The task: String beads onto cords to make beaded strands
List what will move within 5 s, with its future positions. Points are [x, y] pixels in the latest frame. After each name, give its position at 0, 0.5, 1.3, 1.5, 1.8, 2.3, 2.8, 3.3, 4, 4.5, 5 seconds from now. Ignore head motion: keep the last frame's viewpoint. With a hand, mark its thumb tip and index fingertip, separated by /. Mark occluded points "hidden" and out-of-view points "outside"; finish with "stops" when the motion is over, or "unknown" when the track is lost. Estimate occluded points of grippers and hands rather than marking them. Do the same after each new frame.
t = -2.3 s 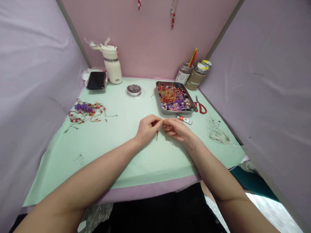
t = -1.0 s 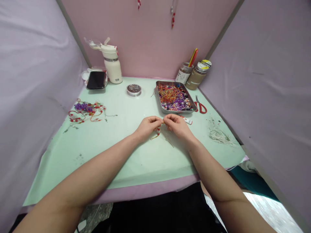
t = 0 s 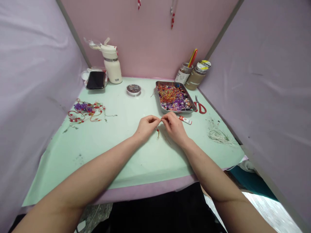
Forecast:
left hand: [161, 120]/[160, 123] [163, 120]/[162, 122] [163, 120]/[161, 122] [163, 120]/[161, 122] [162, 119]/[161, 123] [160, 120]/[159, 124] [162, 116]/[161, 120] [163, 119]/[161, 121] [162, 118]/[161, 120] [163, 122]/[159, 116] [158, 124]/[158, 119]

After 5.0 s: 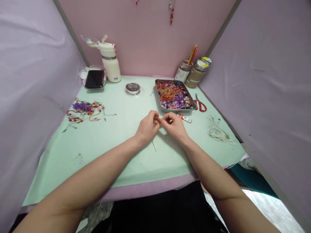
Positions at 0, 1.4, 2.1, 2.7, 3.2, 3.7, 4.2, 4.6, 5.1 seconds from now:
thin gold cord with red beads: [156, 126] [157, 126] [156, 131] [157, 127] [155, 126] [156, 124] [155, 120] [155, 119] [160, 118]
left hand: [157, 123]/[158, 118] [160, 117]/[154, 114] [160, 115]/[152, 111] [153, 111]/[152, 111] [149, 117]/[151, 113] [153, 121]/[153, 122] [152, 120]/[153, 123] [147, 117]/[151, 115] [160, 119]/[160, 119]
right hand: [160, 119]/[163, 123] [163, 117]/[161, 118] [156, 124]/[157, 127] [161, 117]/[161, 119] [163, 124]/[160, 122] [159, 125]/[159, 127] [169, 117]/[165, 118] [170, 115]/[167, 111] [165, 117]/[163, 113]

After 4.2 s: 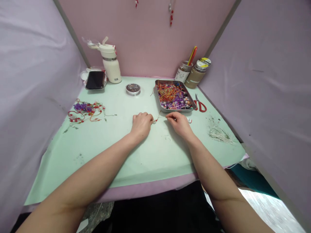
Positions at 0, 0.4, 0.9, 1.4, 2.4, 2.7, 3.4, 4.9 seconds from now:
left hand: [152, 121]/[153, 123] [147, 117]/[151, 115] [160, 119]/[160, 119] stops
right hand: [168, 117]/[165, 118] [170, 115]/[167, 111] [165, 117]/[163, 113] [166, 117]/[164, 112] [166, 103]/[164, 106] [165, 104]/[164, 105] [163, 118]/[165, 117] [162, 118]/[164, 116]

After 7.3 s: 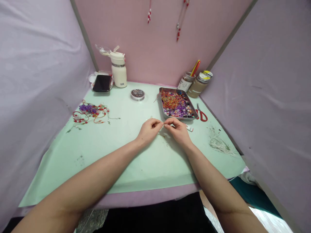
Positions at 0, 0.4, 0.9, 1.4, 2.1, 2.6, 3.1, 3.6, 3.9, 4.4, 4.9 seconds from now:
left hand: [162, 123]/[163, 126] [164, 124]/[163, 126] [164, 123]/[163, 125] [163, 124]/[162, 126] [162, 124]/[163, 125] [162, 123]/[163, 125] [164, 123]/[163, 126] [163, 123]/[162, 125] [163, 124]/[162, 125] [160, 120]/[161, 118] [165, 125]/[162, 123]

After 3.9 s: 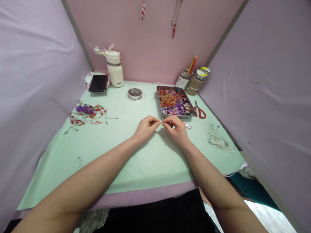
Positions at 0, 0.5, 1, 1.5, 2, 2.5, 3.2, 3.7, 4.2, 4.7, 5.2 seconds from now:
left hand: [160, 122]/[160, 124] [157, 118]/[158, 117] [162, 124]/[160, 121] [161, 121]/[159, 119] [161, 121]/[158, 119] [161, 121]/[159, 119] [162, 121]/[160, 121] stops
right hand: [163, 123]/[163, 124] [164, 123]/[163, 124] [162, 123]/[161, 123] [158, 124]/[157, 126] [158, 124]/[157, 125] [160, 123]/[160, 124] stops

